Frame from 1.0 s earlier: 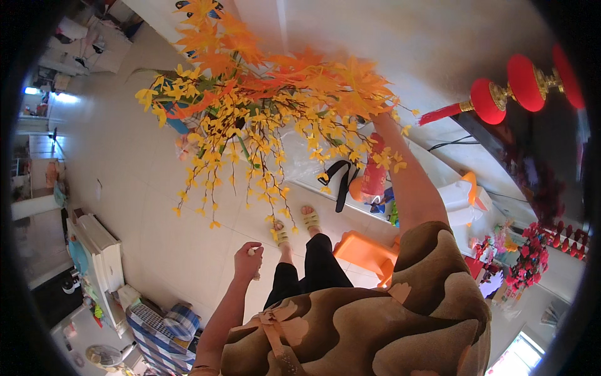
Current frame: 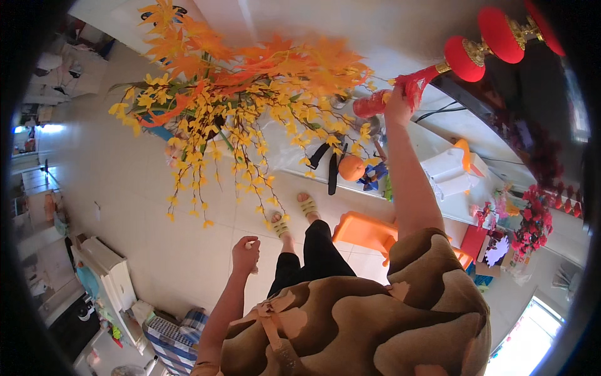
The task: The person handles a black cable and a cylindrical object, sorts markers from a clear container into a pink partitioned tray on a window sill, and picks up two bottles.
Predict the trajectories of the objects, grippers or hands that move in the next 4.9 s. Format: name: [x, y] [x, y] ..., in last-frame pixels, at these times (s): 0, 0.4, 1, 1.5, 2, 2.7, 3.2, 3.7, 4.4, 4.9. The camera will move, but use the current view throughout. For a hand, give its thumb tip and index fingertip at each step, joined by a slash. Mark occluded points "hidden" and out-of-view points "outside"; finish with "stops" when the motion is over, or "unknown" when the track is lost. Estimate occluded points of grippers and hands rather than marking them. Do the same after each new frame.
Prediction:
red bottle: [373, 103] [367, 93] [360, 96] [359, 99] [365, 98] stops
clear plastic bag: [280, 144] [280, 144] [280, 144] [280, 144] [280, 144] [280, 144] [280, 144] [280, 144] [272, 241] [316, 262]
crumpled white tissue: [252, 257] [255, 257] [260, 256] [257, 255] [254, 254] [253, 256] [256, 265] [250, 266] [234, 252] [288, 300]
left hand: [259, 242]/[258, 240] [260, 242]/[259, 240] [266, 242]/[264, 240] [264, 241]/[263, 239] [262, 241]/[261, 239] [261, 242]/[260, 240] [263, 252]/[262, 250] [247, 246]/[249, 242] [235, 237]/[232, 228] [293, 298]/[292, 294]
right hand: [400, 85]/[400, 80] [388, 64]/[388, 61] [372, 70]/[377, 58] [360, 82]/[375, 67] [359, 88]/[382, 70] [386, 112]/[403, 104] [285, 179]/[279, 167] [273, 197]/[261, 189] [310, 266]/[311, 260] [358, 286]/[356, 282]

